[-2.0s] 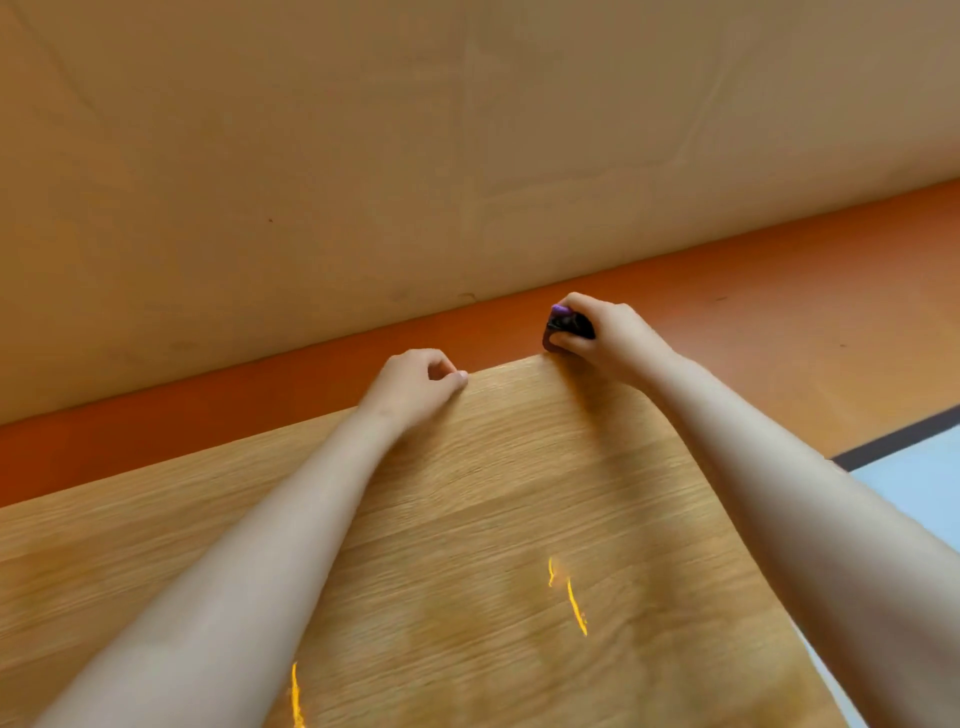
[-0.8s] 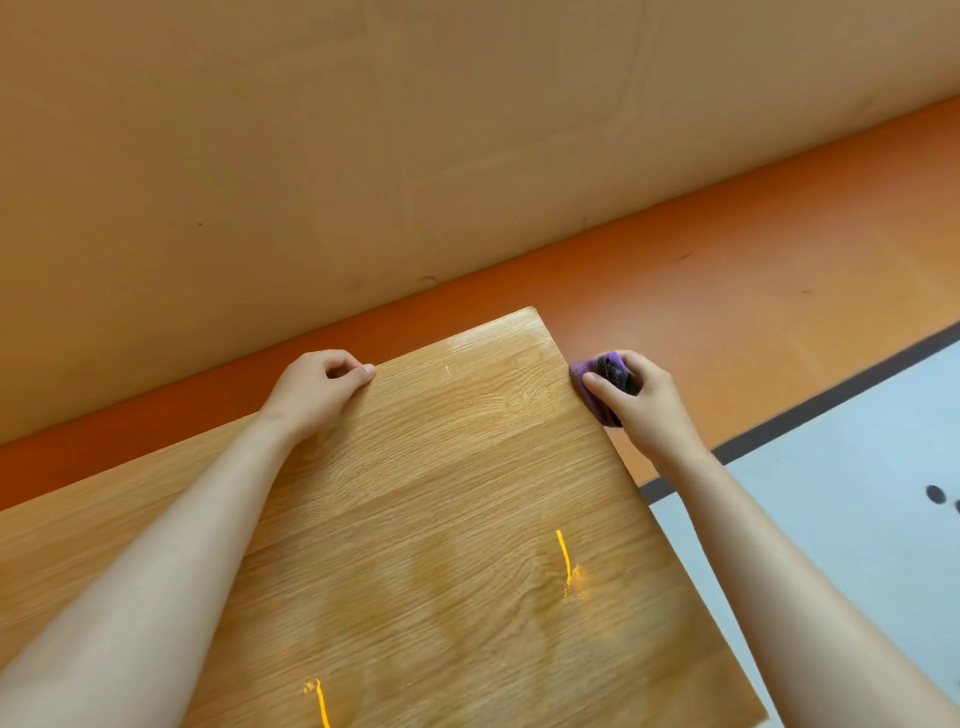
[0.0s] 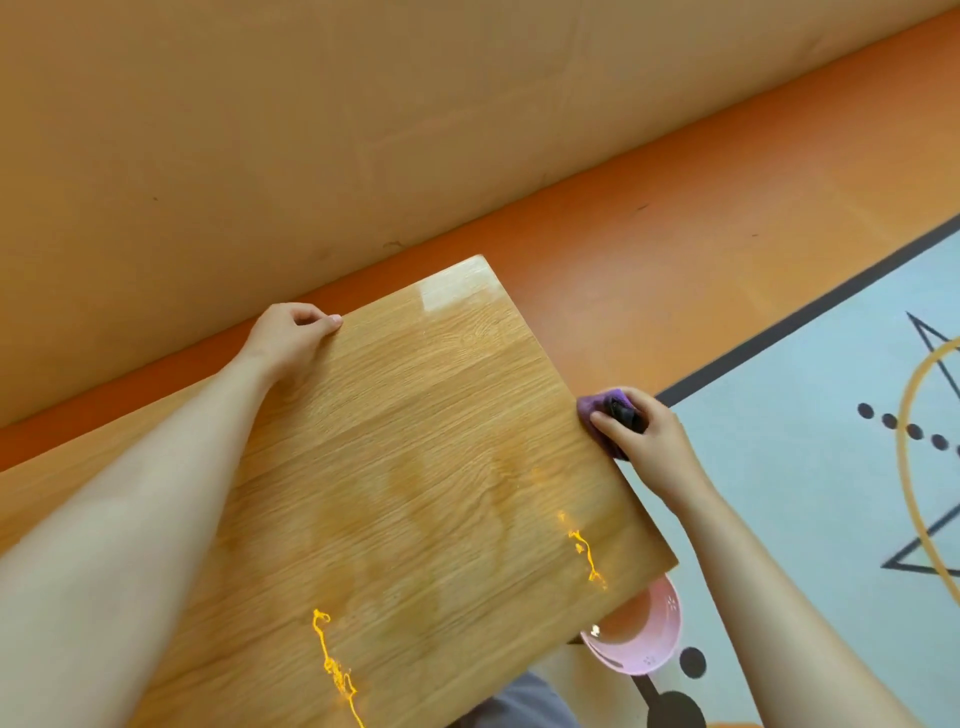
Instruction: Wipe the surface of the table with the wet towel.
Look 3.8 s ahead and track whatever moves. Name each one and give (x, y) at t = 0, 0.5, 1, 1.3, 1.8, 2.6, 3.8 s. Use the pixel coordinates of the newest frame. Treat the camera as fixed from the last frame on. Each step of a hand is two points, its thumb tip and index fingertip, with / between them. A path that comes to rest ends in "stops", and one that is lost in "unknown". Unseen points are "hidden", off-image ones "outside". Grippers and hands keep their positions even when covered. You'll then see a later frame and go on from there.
purple and black towel: (610, 416) (648, 472) (710, 567) (734, 560) (539, 614) (577, 549) (439, 523)
left hand: (341, 312)/(342, 330) (340, 314)/(340, 325) (337, 315)/(333, 323) (339, 387)/(325, 358) (338, 718)/(340, 665) (352, 691)/(340, 656) (354, 691)/(340, 655)
right hand: (593, 415)/(592, 405) (627, 471)/(631, 463) (689, 562)/(691, 553) (715, 539)/(728, 546) (519, 614)/(535, 609) (556, 553)/(576, 544) (431, 537)/(445, 524)

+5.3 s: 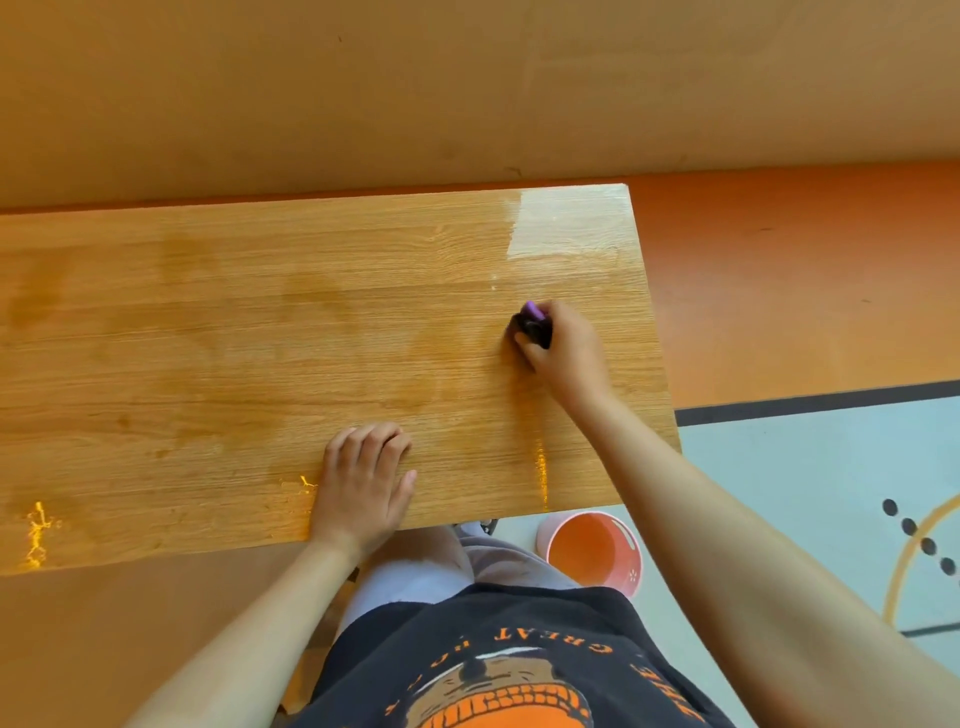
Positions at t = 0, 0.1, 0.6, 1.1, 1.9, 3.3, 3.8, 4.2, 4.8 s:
purple and black towel: (531, 326) (553, 312) (567, 304) (643, 278) (551, 232) (527, 184) (523, 313) (517, 184) (546, 387)
left hand: (411, 472)/(401, 442) (411, 470)/(401, 441) (409, 422)/(404, 399) (419, 260)/(413, 240) stops
right hand: (519, 335)/(532, 318) (543, 319)/(555, 305) (562, 316)/(571, 302) (633, 273)/(650, 270) (541, 236)/(553, 230) (522, 196)/(524, 174) (518, 329)/(512, 307) (515, 193)/(514, 173) (541, 404)/(534, 382)

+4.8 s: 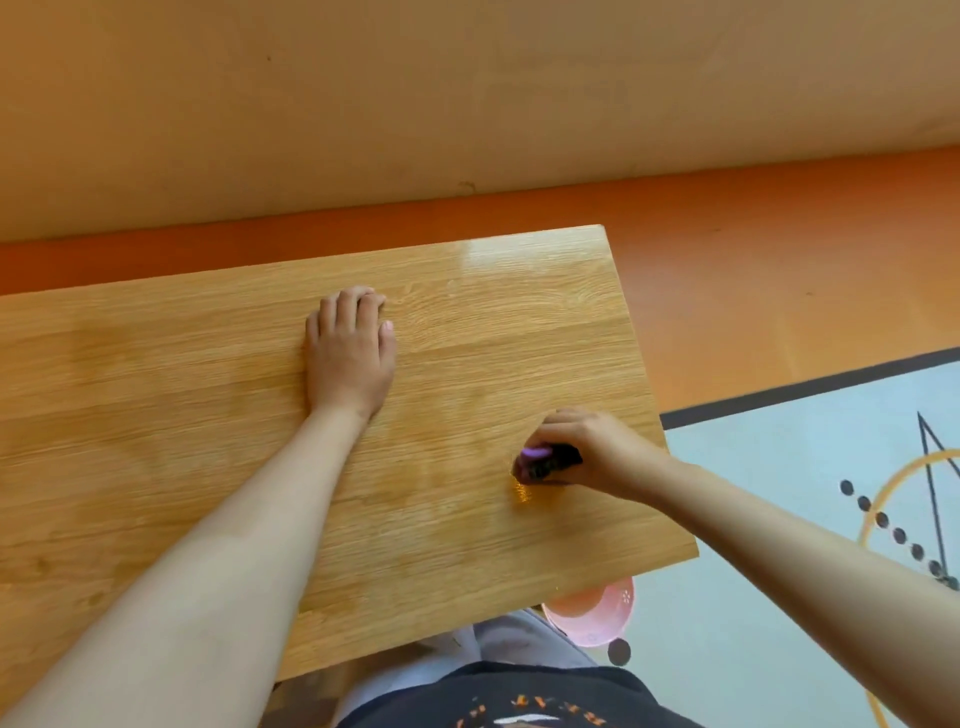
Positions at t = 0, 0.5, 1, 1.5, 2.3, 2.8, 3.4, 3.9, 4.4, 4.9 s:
purple and black towel: (543, 462) (540, 418) (605, 385) (518, 597) (559, 548) (445, 525) (398, 468) (470, 392) (531, 353) (397, 364)
left hand: (383, 324)/(378, 306) (383, 321)/(378, 304) (384, 324)/(376, 306) (387, 327)/(378, 306) (387, 328)/(374, 307) (386, 327)/(375, 307) (387, 327)/(376, 308) (387, 324)/(377, 307) (383, 317)/(377, 299) (234, 268)/(237, 266)
right hand: (540, 483)/(530, 457) (536, 432)/(531, 409) (595, 397)/(599, 377) (511, 607)/(507, 586) (548, 550)/(562, 545) (430, 531)/(447, 524) (380, 477)/(400, 469) (458, 392)/(471, 396) (519, 351)/(531, 349) (385, 373)/(403, 367)

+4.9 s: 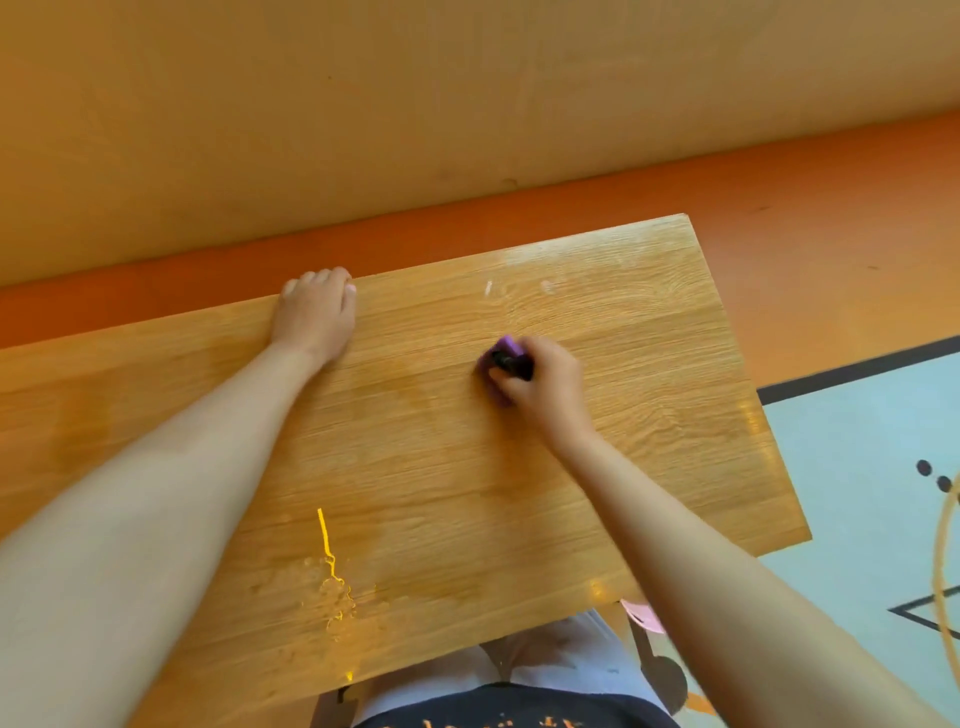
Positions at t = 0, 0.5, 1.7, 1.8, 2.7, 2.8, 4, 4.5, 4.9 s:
purple and black towel: (506, 363) (439, 319) (584, 232) (551, 234) (496, 422) (502, 363) (439, 613) (503, 590) (480, 599)
right hand: (495, 372)/(510, 366) (427, 329)/(440, 322) (574, 229)/(585, 229) (538, 236)/(548, 232) (491, 437)/(493, 417) (496, 376)/(497, 355) (424, 623)/(435, 602) (487, 586)/(504, 581) (465, 601)/(481, 590)

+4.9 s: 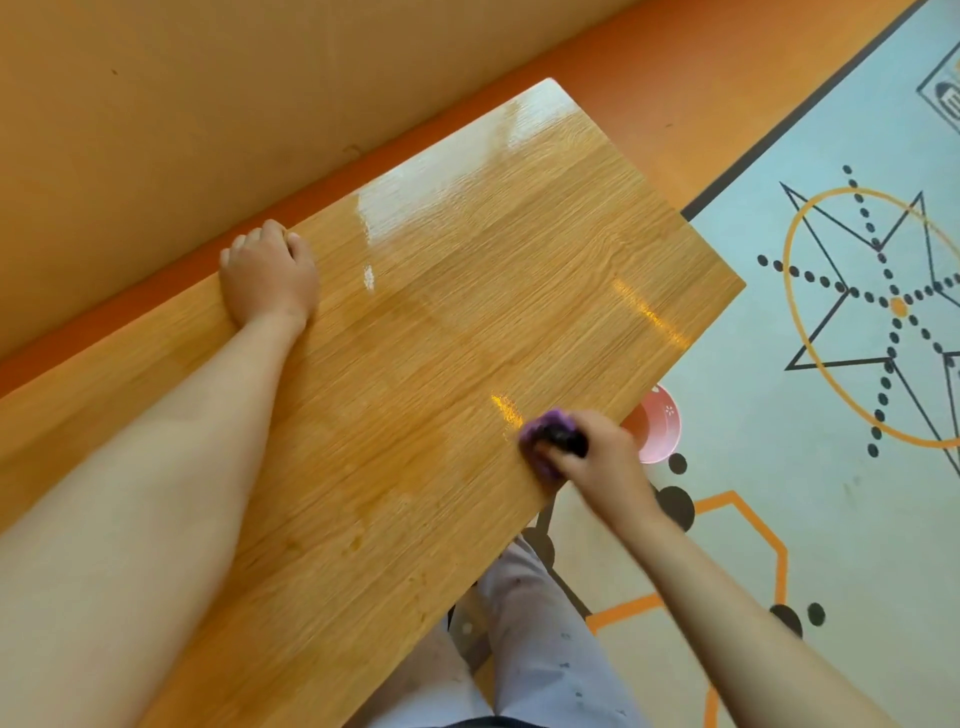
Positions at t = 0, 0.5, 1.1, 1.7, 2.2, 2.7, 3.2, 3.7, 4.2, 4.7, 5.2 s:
purple and black towel: (552, 441) (451, 488) (461, 368) (427, 388) (491, 376) (402, 326) (522, 304) (402, 305) (406, 374) (405, 337) (360, 272)
left hand: (285, 230)/(281, 246) (284, 231)/(280, 245) (288, 232)/(285, 228) (488, 398)/(425, 386) (501, 387)/(471, 364) (407, 336)/(386, 320) (528, 311)/(512, 292) (421, 311)/(395, 302) (431, 376)/(403, 368) (422, 339)/(398, 329) (376, 277)/(353, 266)
right hand: (541, 450)/(549, 434) (439, 500)/(448, 485) (449, 371)/(461, 362) (484, 383)/(453, 381) (579, 348)/(564, 329) (574, 344)/(563, 329) (571, 347)/(563, 330) (571, 346)/(562, 328) (573, 346)/(563, 328) (488, 270)/(478, 245) (483, 266)/(474, 239)

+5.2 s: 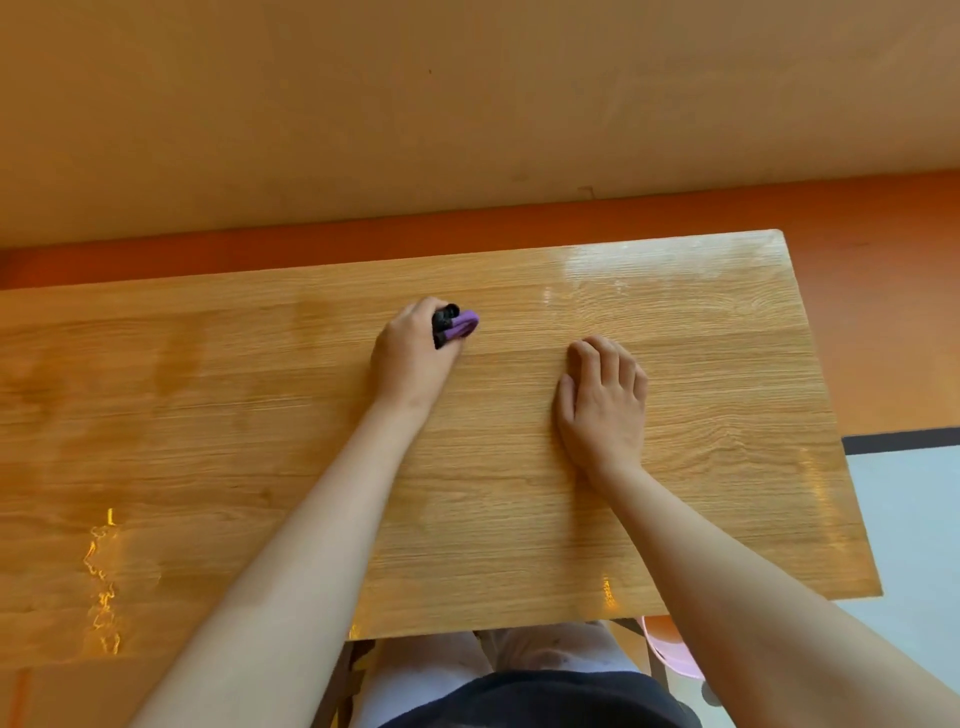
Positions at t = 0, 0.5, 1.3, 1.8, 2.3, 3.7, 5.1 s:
purple and black towel: (453, 324) (548, 311) (573, 256) (396, 248) (409, 238) (422, 410) (312, 620)
left hand: (462, 335)/(451, 316) (543, 320)/(537, 303) (569, 264)/(560, 251) (402, 255)/(386, 237) (410, 248)/(402, 230) (414, 423)/(428, 401) (300, 646)/(308, 606)
right hand: (569, 378)/(580, 349) (568, 378)/(579, 348) (568, 379)/(579, 350) (568, 379)/(578, 347) (567, 378)/(578, 348) (566, 378)/(577, 350) (536, 518)/(535, 475)

